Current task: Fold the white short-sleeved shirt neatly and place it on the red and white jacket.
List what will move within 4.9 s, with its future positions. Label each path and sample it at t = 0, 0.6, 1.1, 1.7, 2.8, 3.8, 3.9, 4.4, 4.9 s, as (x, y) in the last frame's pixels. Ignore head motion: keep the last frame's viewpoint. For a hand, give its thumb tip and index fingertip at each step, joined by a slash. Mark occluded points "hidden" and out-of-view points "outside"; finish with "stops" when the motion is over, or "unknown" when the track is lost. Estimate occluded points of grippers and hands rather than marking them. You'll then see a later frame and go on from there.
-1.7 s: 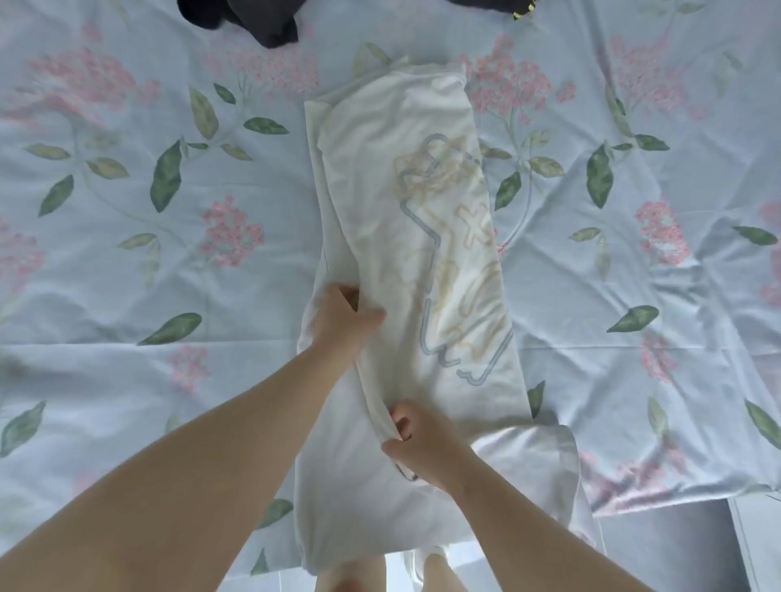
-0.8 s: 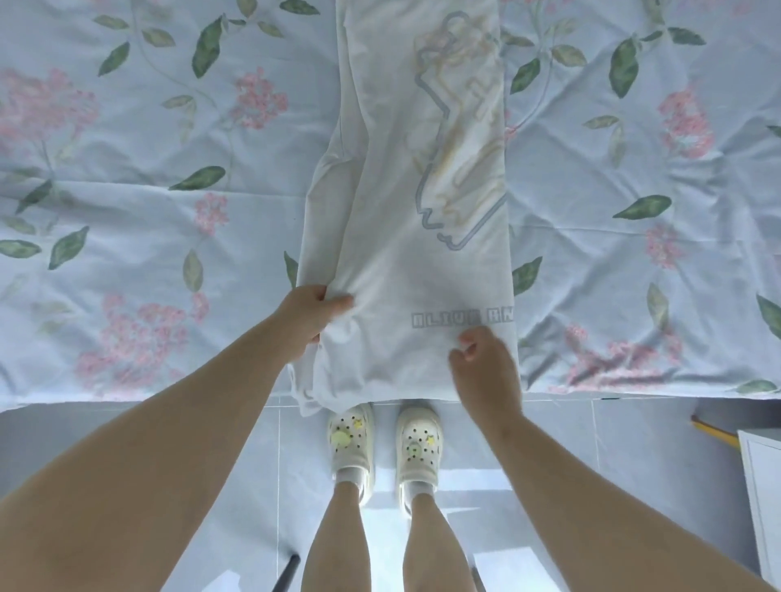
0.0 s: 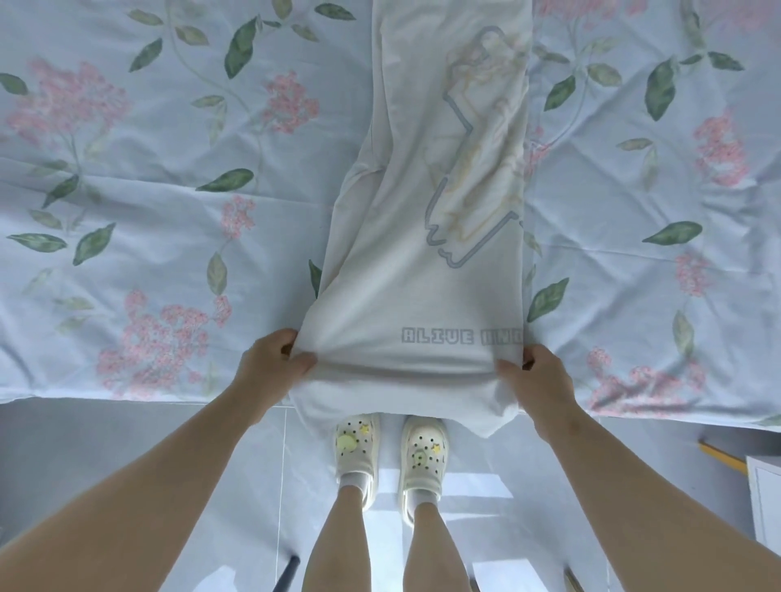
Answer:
white short-sleeved shirt: (433, 226) (436, 217) (431, 219) (434, 233) (449, 107) (432, 56) (432, 56) (439, 62) outside
left hand: (315, 359)/(314, 354) (367, 184)/(365, 191) (361, 248)/(343, 249) (359, 359)/(344, 358) (332, 165)/(325, 172) (362, 135)/(343, 137) (373, 146)/(356, 150) (387, 162)/(375, 154) outside
right hand: (499, 360)/(507, 360) (492, 269)/(509, 267) (494, 275)/(495, 268) (505, 366)/(500, 364) (567, 201)/(561, 209) (505, 140)/(517, 137) (503, 145)/(506, 146) (497, 160)/(493, 160) outside

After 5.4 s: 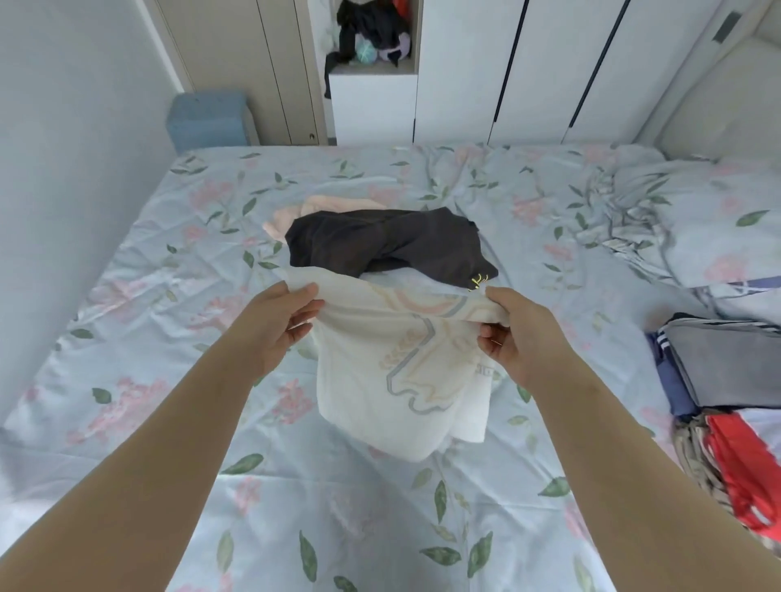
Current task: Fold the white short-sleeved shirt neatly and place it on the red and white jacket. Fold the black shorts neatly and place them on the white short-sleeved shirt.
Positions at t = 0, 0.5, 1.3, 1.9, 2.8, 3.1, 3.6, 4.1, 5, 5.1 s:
white short-sleeved shirt: (400, 354) (410, 413) (410, 499) (407, 506) (408, 517) (409, 522) (432, 475) (634, 476) (727, 376) (727, 376)
left hand: (316, 286)/(317, 285) (330, 441)/(330, 448) (358, 483)/(336, 476) (356, 475)/(356, 483) (337, 536)/(322, 544) (362, 489)/(347, 503) (401, 430)/(393, 435) (697, 427)/(672, 433) (768, 345)/(748, 327) (761, 337)/(741, 317)
right hand: (482, 291)/(481, 301) (486, 464)/(483, 474) (452, 508)/(457, 518) (444, 500)/(444, 494) (457, 532)/(468, 529) (437, 497)/(449, 497) (508, 463)/(505, 464) outside outside outside

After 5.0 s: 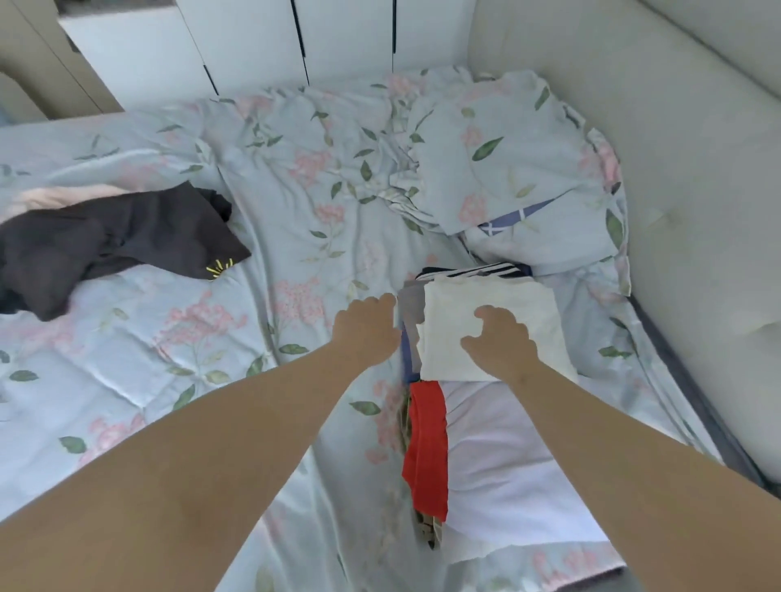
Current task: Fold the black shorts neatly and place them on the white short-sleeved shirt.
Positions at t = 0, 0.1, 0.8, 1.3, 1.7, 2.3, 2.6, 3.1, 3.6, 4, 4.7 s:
black shorts with yellow print: (110, 234) (110, 234) (110, 234) (110, 234) (119, 246) (107, 266) (145, 268) (156, 323) (175, 413) (166, 457) (5, 423)
left hand: (389, 320)/(387, 298) (367, 315)/(363, 292) (49, 343)/(64, 326) (135, 340)/(119, 317) (145, 333)/(134, 318) (146, 337)/(138, 328) (142, 337)/(138, 330) (85, 353)/(80, 341) (195, 413)/(196, 387) (164, 456)/(153, 460) outside
right hand: (468, 335)/(477, 306) (434, 321)/(438, 297) (124, 346)/(137, 327) (183, 310)/(188, 292) (194, 271)/(185, 252) (174, 285)/(174, 279) (150, 276)/(153, 256) (186, 359)/(171, 353) (164, 435)/(172, 433) (227, 421)/(246, 404) outside

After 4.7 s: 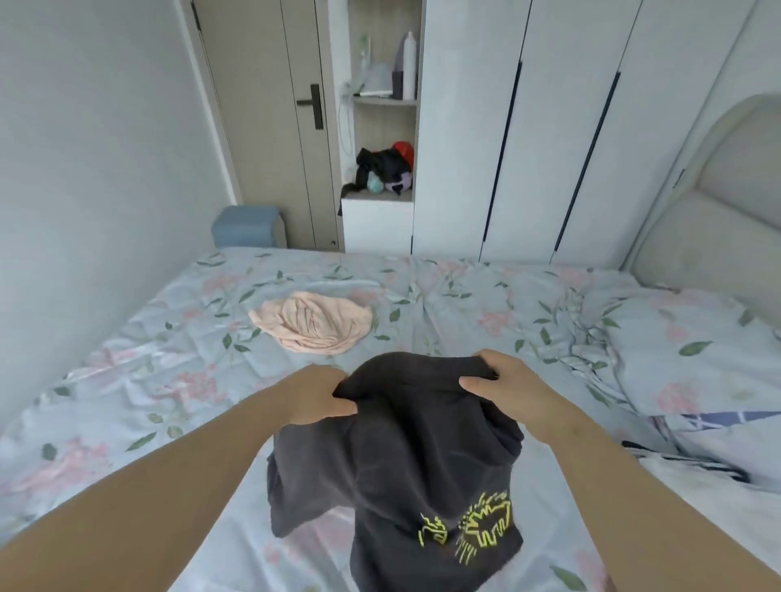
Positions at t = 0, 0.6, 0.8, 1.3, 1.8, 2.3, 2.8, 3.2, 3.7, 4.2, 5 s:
black shorts with yellow print: (409, 458) (439, 417) (424, 429) (440, 442) (417, 418) (371, 423) (360, 404) (363, 412) (358, 431) (380, 456) (351, 435)
left hand: (357, 404)/(336, 407) (325, 315)/(319, 324) (335, 323)/(328, 335) (293, 434)/(293, 431) (301, 444)/(311, 410) (231, 360)/(209, 336) (228, 291)/(203, 277) (240, 307)/(232, 300) (222, 328)/(219, 331) (299, 332)/(283, 339) (341, 330)/(340, 267)
right hand: (460, 376)/(459, 380) (460, 289)/(490, 283) (479, 323)/(512, 316) (482, 267)/(522, 267) (502, 225)/(534, 229) (496, 307)/(504, 299) (500, 298)/(537, 307) (536, 334)/(528, 343) (504, 326)/(506, 332) (462, 343)/(481, 352) (391, 264)/(391, 270)

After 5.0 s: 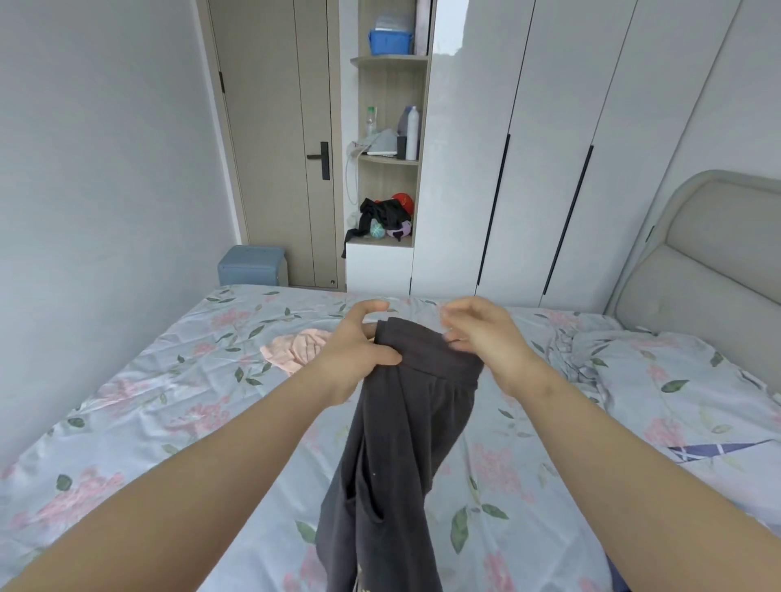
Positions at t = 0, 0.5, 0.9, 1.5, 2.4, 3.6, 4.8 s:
black shorts with yellow print: (393, 452) (371, 452) (409, 470) (421, 379) outside (410, 563) outside
left hand: (396, 359)/(392, 309) (352, 316)/(357, 271) (316, 332)/(327, 321) (355, 285)/(350, 275) outside outside outside
right hand: (437, 308)/(437, 313) (459, 358)/(452, 334) (462, 356)/(451, 343) (474, 282)/(480, 272) outside outside outside

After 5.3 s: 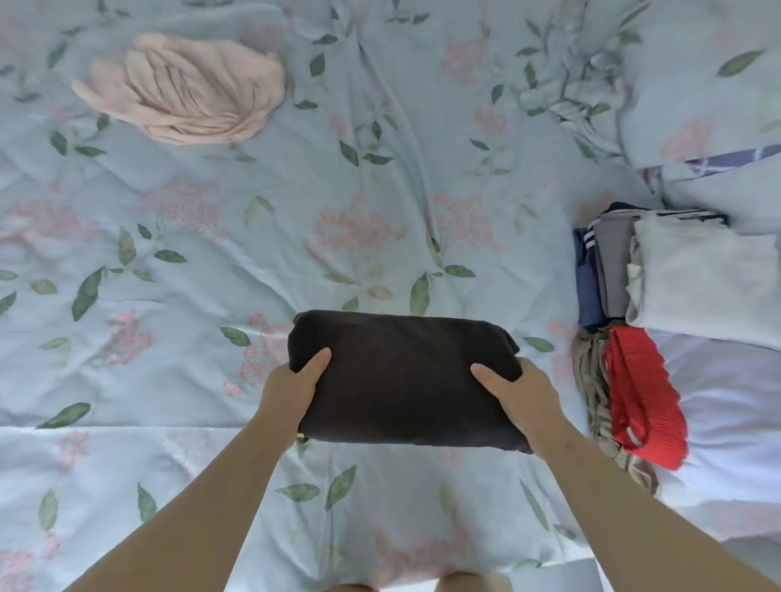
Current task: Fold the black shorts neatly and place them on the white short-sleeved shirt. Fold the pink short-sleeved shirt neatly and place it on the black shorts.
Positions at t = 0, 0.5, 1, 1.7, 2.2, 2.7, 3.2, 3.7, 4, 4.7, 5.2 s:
black shorts with yellow print: (409, 378) (625, 286) (671, 308) (683, 284) stops
pink short-sleeved shirt: (185, 89) (185, 89) (185, 89) (185, 89) (185, 89) (185, 89) (235, 101) (225, 125) (248, 204) (258, 371) (246, 420)
left hand: (326, 346)/(321, 368) (626, 228)/(599, 249) (697, 287)/(671, 245) (526, 187)/(514, 135) (141, 225)/(123, 183) (185, 243)/(169, 222) (189, 254)/(177, 236) (185, 252)/(178, 238) (221, 294)/(190, 264) (189, 387)/(197, 392) outside
right hand: (475, 361)/(492, 364) outside outside (615, 197)/(622, 148) (210, 229)/(222, 190) (217, 230)/(219, 201) (212, 156)/(208, 126) (229, 177)/(234, 180) (258, 267)/(262, 270) (237, 393)/(237, 411) outside/(33, 537)

